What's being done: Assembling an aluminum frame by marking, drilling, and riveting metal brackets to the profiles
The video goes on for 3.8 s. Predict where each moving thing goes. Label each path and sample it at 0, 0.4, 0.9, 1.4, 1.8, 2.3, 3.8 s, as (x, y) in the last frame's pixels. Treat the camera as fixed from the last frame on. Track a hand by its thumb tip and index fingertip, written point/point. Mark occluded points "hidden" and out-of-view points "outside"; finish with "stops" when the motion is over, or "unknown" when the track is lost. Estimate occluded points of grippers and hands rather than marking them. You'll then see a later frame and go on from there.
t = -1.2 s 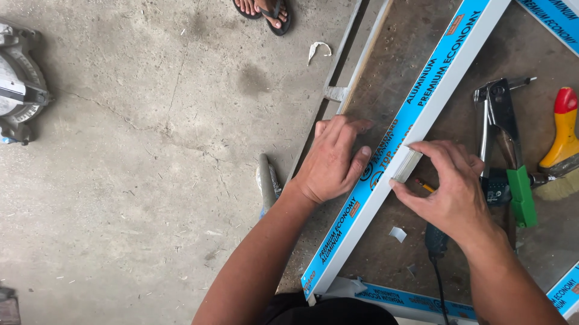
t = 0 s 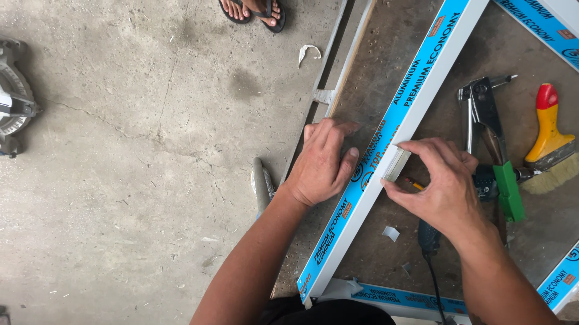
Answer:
left hand: (354, 150)/(357, 129) (347, 158)/(377, 151) (398, 167)/(397, 167) (392, 157)/(397, 165) (392, 163)/(392, 165) (396, 173)/(397, 171) (388, 218)/(394, 171)
right hand: (387, 183)/(399, 148) (390, 183)/(399, 149) (389, 185)/(401, 150) (389, 185)/(404, 153) (388, 185)/(403, 154) (382, 185)/(406, 150) (448, 166)/(508, 131)

